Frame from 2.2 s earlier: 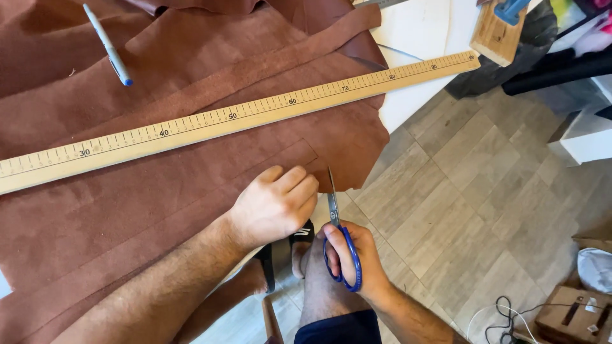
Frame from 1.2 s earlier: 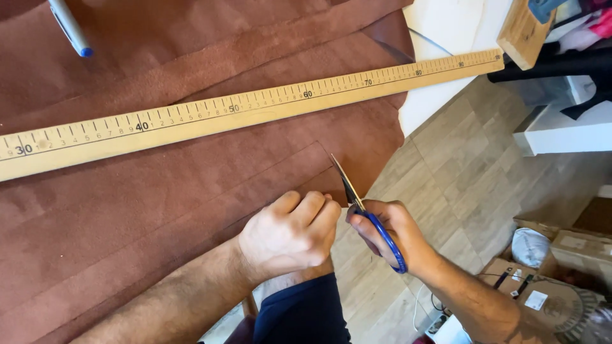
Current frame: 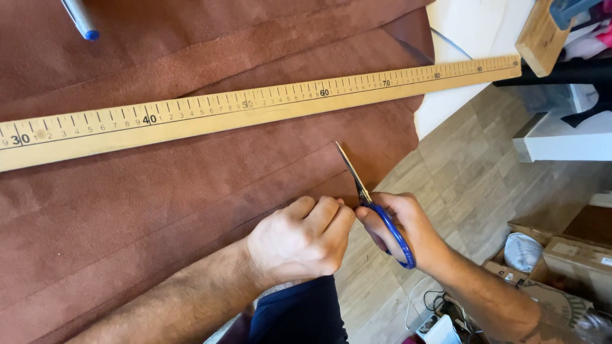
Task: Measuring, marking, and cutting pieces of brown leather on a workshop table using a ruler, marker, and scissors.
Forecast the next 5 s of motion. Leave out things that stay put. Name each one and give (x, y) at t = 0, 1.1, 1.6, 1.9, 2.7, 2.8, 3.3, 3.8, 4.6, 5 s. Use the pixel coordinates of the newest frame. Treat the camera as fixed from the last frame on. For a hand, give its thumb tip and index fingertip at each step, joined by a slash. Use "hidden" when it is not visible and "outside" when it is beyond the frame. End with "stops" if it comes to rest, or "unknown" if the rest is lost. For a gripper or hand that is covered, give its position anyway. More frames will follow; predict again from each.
blue-handled scissors: (375, 208) (393, 254) (433, 235) (418, 139) (405, 97) (376, 64) (367, 74) (411, 118) (380, 146) (380, 143)
large brown leather hide: (191, 148) (185, 149) (190, 134) (211, 70) (171, 71) (173, 49) (190, 34) (238, 76) (256, 100) (255, 108)
left hand: (338, 220)/(328, 238) (327, 207)/(321, 234) (323, 203)/(317, 212) (328, 184)/(320, 200) (329, 179)/(319, 198) (336, 177)/(326, 193) (311, 187)/(319, 200) (337, 180)/(311, 206) (336, 183)/(312, 207) (335, 185)/(312, 206)
right hand: (355, 209)/(378, 235) (382, 262)/(372, 257) (424, 244)/(405, 233) (415, 156)/(388, 158) (410, 119)/(392, 123) (380, 90)/(365, 100) (370, 85)/(366, 108) (417, 137)/(410, 139) (382, 165)/(382, 162) (381, 161)/(387, 157)

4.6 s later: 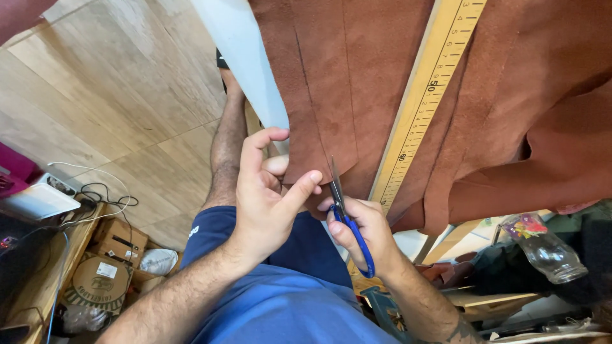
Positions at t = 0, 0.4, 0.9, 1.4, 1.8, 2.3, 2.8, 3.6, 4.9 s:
blue-handled scissors: (344, 218) (344, 215) (342, 214) (343, 206) (343, 203) (340, 197) (339, 182) (336, 167) (337, 123)
large brown leather hide: (440, 110) (434, 108) (428, 105) (428, 104) (428, 99) (424, 97) (425, 88) (432, 65) (454, 16)
narrow brown leather offcut strip: hidden hidden hidden hidden (305, 121) (307, 122) (308, 120) (309, 104) (314, 49)
left hand: (316, 175)/(286, 139) (316, 174)/(288, 139) (316, 175)/(292, 142) (318, 175)/(294, 146) (305, 157)/(307, 180) (301, 155)/(301, 183) (299, 155)/(301, 182) (298, 154)/(300, 181) (300, 155)/(295, 184)
right hand: (331, 223)/(322, 212) (330, 218)/(324, 215) (328, 216)/(325, 215) (327, 210)/(325, 208) (326, 207)/(326, 222) (319, 195)/(332, 224) (317, 181)/(332, 211) (314, 168)/(331, 201) (311, 128)/(323, 164)

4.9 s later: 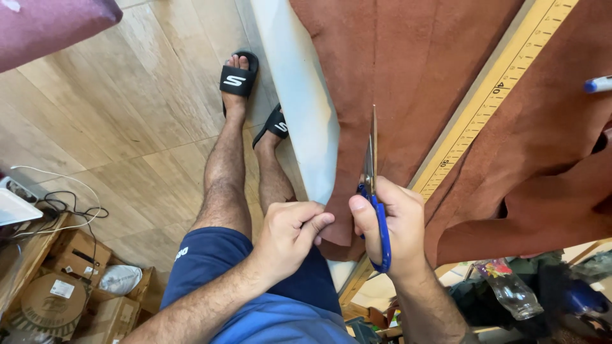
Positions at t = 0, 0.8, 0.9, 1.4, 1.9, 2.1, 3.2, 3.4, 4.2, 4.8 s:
blue-handled scissors: (373, 193) (376, 174) (376, 171) (382, 157) (379, 145) (385, 132) (386, 117) (385, 106) (384, 78) (388, 46)
large brown leather hide: (469, 124) (481, 105) (480, 101) (485, 96) (495, 82) (504, 79) outside outside outside outside
narrow brown leather offcut strip: (352, 124) (353, 99) (354, 96) (360, 91) (358, 76) (363, 76) outside outside outside outside
left hand: (332, 211)/(324, 235) (332, 212)/(317, 238) (332, 213)/(317, 238) (333, 213)/(316, 237) (331, 212)/(316, 236) (330, 213)/(315, 236) outside outside outside outside
right hand: (353, 196)/(356, 224) (354, 176)/(365, 207) (354, 174)/(365, 205) (357, 158)/(368, 196) (356, 143)/(367, 187) (361, 131)/(367, 175) (360, 114)/(370, 158) (359, 103)/(366, 152) (355, 71)/(367, 125) (353, 39)/(373, 102)

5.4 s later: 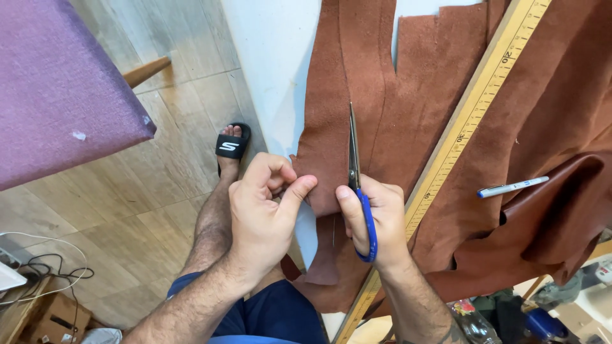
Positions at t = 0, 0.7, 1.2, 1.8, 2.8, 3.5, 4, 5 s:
blue-handled scissors: (358, 188) (362, 193) (360, 178) (362, 175) (360, 135) (360, 112) (354, 104) (353, 87)
large brown leather hide: (459, 158) (538, 173) (529, 111) (519, 69) (539, 37) (544, 13) outside outside
narrow brown leather offcut strip: (325, 167) (336, 168) (331, 144) (325, 129) (322, 97) (320, 88) (308, 51) (295, 63)
left hand: (312, 177)/(291, 185) (338, 101)/(344, 61) (334, 106)/(342, 45) (330, 107)/(332, 40) (327, 115)/(327, 36) (324, 115)/(327, 34) (323, 57)/outside outside
right hand: (339, 187)/(353, 217) (347, 195)/(348, 225) (343, 177)/(341, 202) (342, 174)/(356, 203) (338, 133)/(339, 161) (334, 104)/(343, 143) (332, 103)/(340, 137) (327, 81)/(322, 110)

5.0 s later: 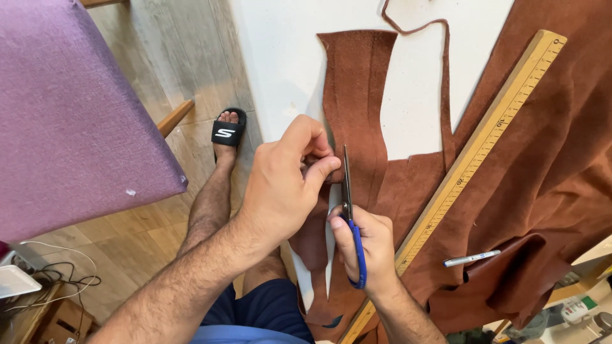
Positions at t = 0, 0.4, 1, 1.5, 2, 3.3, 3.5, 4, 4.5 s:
blue-handled scissors: (350, 218) (352, 204) (353, 204) (353, 204) (352, 198) (342, 191) (341, 191) (338, 182) (338, 176)
large brown leather hide: (469, 201) (464, 197) (463, 195) (466, 194) (464, 195) (463, 188) (462, 186) stops
narrow brown leather offcut strip: (316, 220) (311, 221) (313, 218) (309, 216) (305, 215) (298, 203) (295, 201) (290, 199) (289, 197)
left hand: (335, 160)/(320, 152) (333, 155)/(319, 149) (330, 136)/(318, 123) (330, 140)/(313, 129) (328, 143)/(309, 132) (322, 120)/(293, 116) (307, 104)/(286, 94) (307, 106)/(282, 95) (308, 109)/(277, 102)
right hand: (334, 216)/(329, 226) (335, 206)/(328, 207) (335, 206)/(328, 209) (335, 206)/(331, 210) (332, 196)/(332, 206) (322, 193)/(326, 207) (321, 193)/(321, 198) (315, 184)/(317, 189) (314, 180)/(318, 183)

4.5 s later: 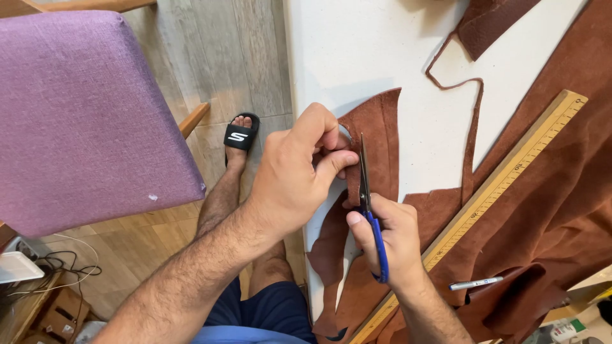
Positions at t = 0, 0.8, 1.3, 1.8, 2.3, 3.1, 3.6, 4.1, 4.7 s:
blue-handled scissors: (369, 211) (373, 207) (374, 201) (374, 192) (429, 271) outside outside outside outside
large brown leather hide: (483, 225) (482, 226) (483, 224) (485, 222) (523, 226) (523, 226) (523, 226) (424, 323) (427, 331)
narrow brown leather offcut strip: (331, 234) (328, 232) (325, 232) (322, 233) (341, 250) outside hidden hidden hidden
left hand: (352, 154)/(327, 148) (347, 135)/(333, 123) (347, 140)/(333, 124) (347, 143)/(331, 119) (306, 205)/(320, 194) outside/(607, 318) outside/(335, 325) (351, 332)/(344, 334) outside
right hand: (349, 215)/(348, 215) (352, 210)/(358, 221) (354, 206)/(363, 222) (353, 197)/(373, 217) (419, 267)/(401, 248) outside outside outside outside

